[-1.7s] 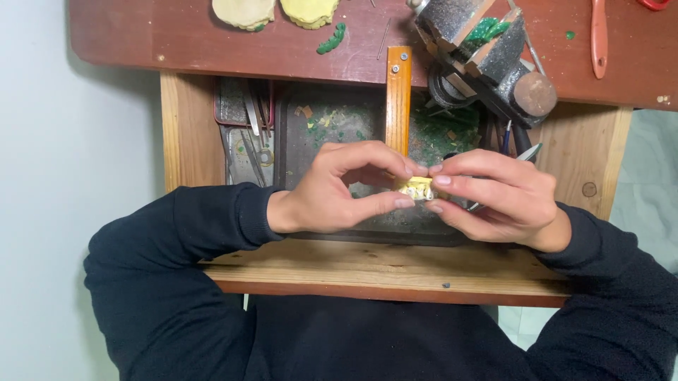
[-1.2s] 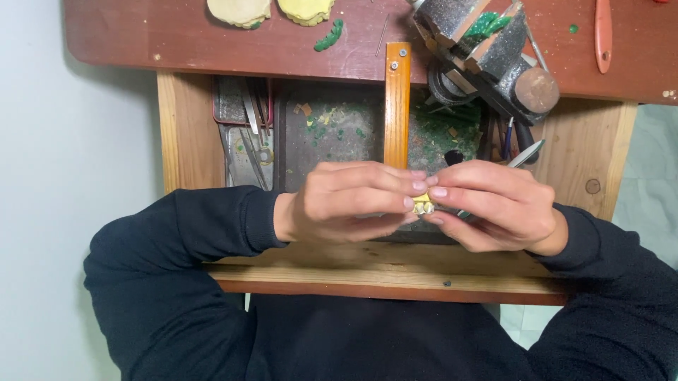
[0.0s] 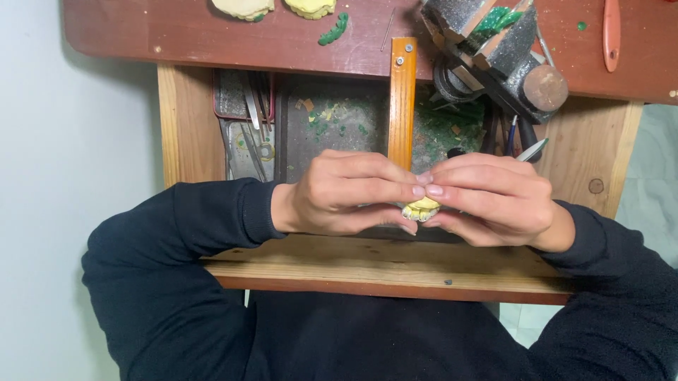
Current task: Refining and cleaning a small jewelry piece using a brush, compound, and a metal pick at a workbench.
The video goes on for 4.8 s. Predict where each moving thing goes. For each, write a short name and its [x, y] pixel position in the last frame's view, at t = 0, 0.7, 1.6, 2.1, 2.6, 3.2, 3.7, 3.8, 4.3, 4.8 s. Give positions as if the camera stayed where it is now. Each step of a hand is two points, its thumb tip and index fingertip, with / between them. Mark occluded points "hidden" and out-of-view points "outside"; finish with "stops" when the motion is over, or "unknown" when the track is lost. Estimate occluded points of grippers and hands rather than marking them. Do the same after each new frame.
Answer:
yellow dental cast with silver grill: [421, 208] [422, 208] [421, 208] [423, 209] [429, 212] [425, 190] [435, 197] [433, 197] [433, 192] [428, 194]
left hand: [416, 229]/[422, 195] [410, 215]/[422, 192] [415, 222]/[424, 194] [416, 225]/[422, 194] [415, 221]/[427, 197] [407, 209]/[412, 180] [409, 207]/[420, 200] [405, 203]/[418, 200] [399, 205]/[401, 206] [412, 207]/[414, 192]
right hand: [428, 218]/[432, 191] [427, 219]/[434, 189] [430, 218]/[431, 189] [431, 221]/[435, 190] [433, 222]/[437, 193] [435, 204]/[448, 170] [440, 208]/[454, 182] [443, 210]/[455, 189] [436, 209]/[448, 191] [435, 211]/[445, 159]

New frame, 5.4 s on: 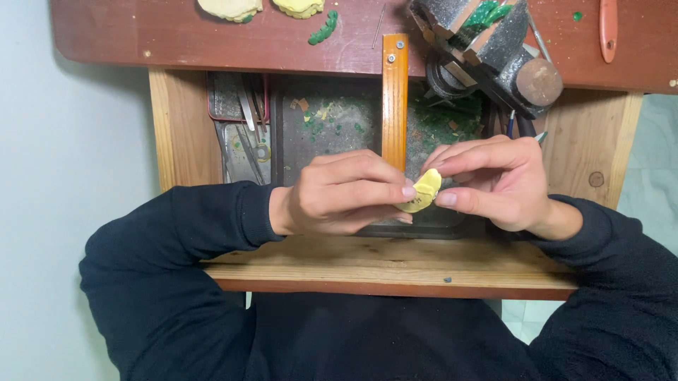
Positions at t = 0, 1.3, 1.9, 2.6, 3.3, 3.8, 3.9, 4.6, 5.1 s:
yellow dental cast with silver grill: [422, 193] [409, 193] [414, 165] [409, 177] [412, 182] [411, 177] [412, 170] [411, 183] [417, 174]
left hand: [415, 213]/[414, 201] [420, 219]/[419, 169] [404, 187]/[409, 129] [405, 197]/[404, 149] [403, 201]/[408, 150] [407, 193]/[420, 142] [406, 188]/[427, 134] [400, 174]/[422, 155] [403, 192]/[411, 165]
right hand: [441, 201]/[436, 168] [426, 190]/[428, 186] [441, 182]/[439, 148] [436, 195]/[468, 171] [436, 193]/[464, 174] [435, 189]/[453, 176] [430, 186]/[449, 181] [429, 170]/[430, 167] [428, 167]/[436, 155]

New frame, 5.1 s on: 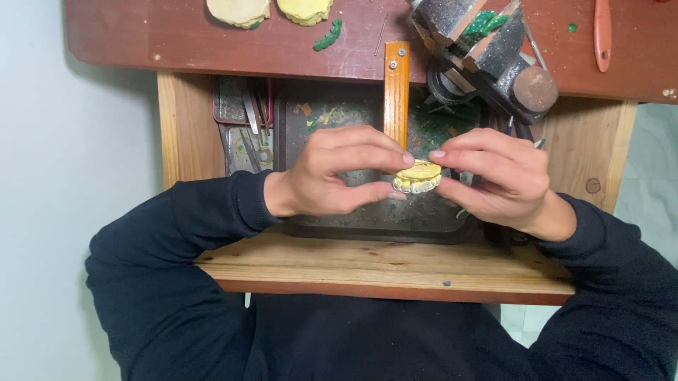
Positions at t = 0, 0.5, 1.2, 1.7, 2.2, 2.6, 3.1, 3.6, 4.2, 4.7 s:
yellow dental cast with silver grill: [417, 177] [417, 172] [419, 159] [419, 158] [420, 160] [419, 164] [420, 166] [421, 167] stops
left hand: [405, 194]/[412, 168] [405, 189]/[411, 163] [403, 174]/[408, 154] [401, 169]/[407, 152] [402, 173]/[407, 154] [403, 178]/[405, 158] [406, 183]/[405, 154] [406, 183]/[405, 154] [404, 176]/[405, 156] [402, 178]/[404, 157]
right hand: [428, 170]/[436, 159] [431, 169]/[438, 158] [436, 157]/[446, 146] [438, 157]/[447, 146] [438, 159]/[447, 147] [438, 161]/[446, 149] [435, 172]/[451, 149] [434, 181]/[453, 157] [433, 193]/[459, 167] [433, 189]/[456, 167]

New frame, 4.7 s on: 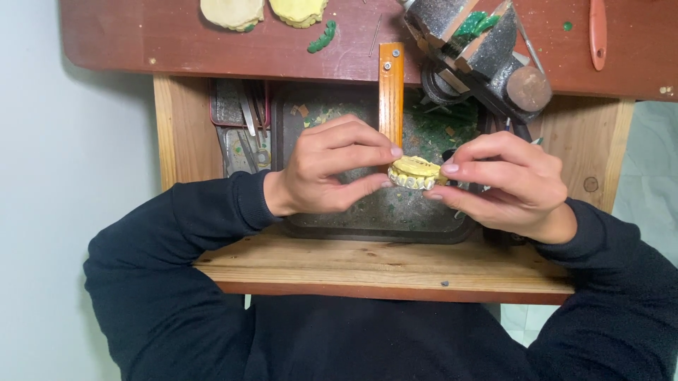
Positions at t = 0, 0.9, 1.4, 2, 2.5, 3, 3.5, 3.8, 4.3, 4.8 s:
yellow dental cast with silver grill: [415, 173] [414, 176] [416, 173] [411, 186] [408, 185] [407, 186] stops
left hand: [396, 179]/[398, 158] [398, 189]/[396, 169] [397, 179]/[398, 166] [398, 203]/[398, 175] [400, 206]/[400, 176] [399, 206]/[399, 172] [399, 203]/[398, 175] [398, 204]/[400, 179] [398, 210]/[402, 181] [398, 212]/[402, 182]
right hand: [428, 189]/[450, 167] [431, 187]/[452, 167] [430, 191]/[451, 176] [428, 188]/[441, 169] [422, 185]/[433, 166] [422, 188]/[431, 167] [425, 191]/[441, 169] [425, 190]/[436, 170] [423, 192]/[431, 172] [420, 193]/[430, 173]

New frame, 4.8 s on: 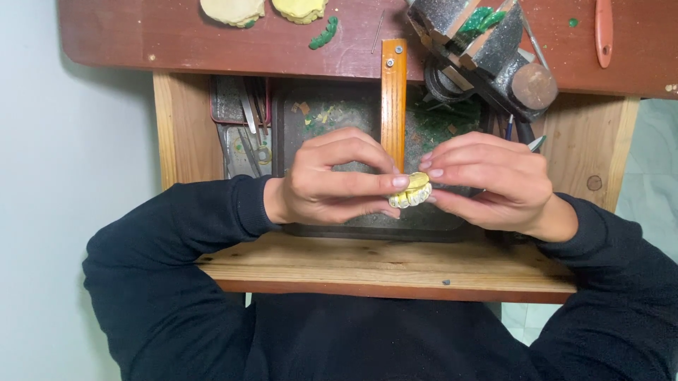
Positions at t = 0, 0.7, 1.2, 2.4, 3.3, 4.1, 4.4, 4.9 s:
yellow dental cast with silver grill: [412, 189] [414, 186] [418, 174] [407, 178] [416, 197] [406, 183] [405, 177] [404, 171]
left hand: [401, 211]/[404, 181] [402, 212]/[407, 192] [395, 190]/[402, 185] [403, 192]/[415, 169] [396, 208]/[420, 201] [398, 205]/[416, 164] [393, 193]/[416, 160] [377, 171]/[419, 152]
right hand: [423, 192]/[433, 172] [426, 188]/[438, 177] [434, 183]/[442, 173] [421, 195]/[422, 179] [415, 213]/[418, 193] [431, 181]/[418, 173] [431, 177]/[417, 173] [426, 180]/[416, 175]

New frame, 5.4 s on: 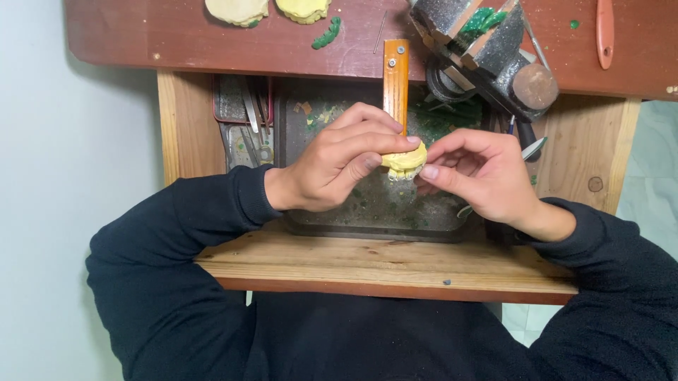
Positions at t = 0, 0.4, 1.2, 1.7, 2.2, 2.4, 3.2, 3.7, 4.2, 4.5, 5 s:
yellow dental cast with silver grill: [405, 160] [406, 158] [413, 159] [417, 159] [421, 158] [422, 158] [425, 156] stops
left hand: [376, 156]/[413, 144] [375, 149]/[412, 138] [387, 151]/[404, 140] [395, 175]/[408, 158] [391, 176]/[412, 147] [392, 180]/[411, 146] [396, 198]/[413, 136] [394, 207]/[416, 150] [395, 211]/[414, 164] [396, 211]/[415, 167] [396, 194]/[409, 158]
right hand: [428, 173]/[426, 157] [425, 168]/[423, 138] [424, 170]/[426, 157] [432, 165]/[428, 139] [437, 167]/[435, 141] [437, 167]/[433, 141] [448, 159]/[435, 136] [450, 161]/[434, 137] [445, 171]/[433, 140] stops

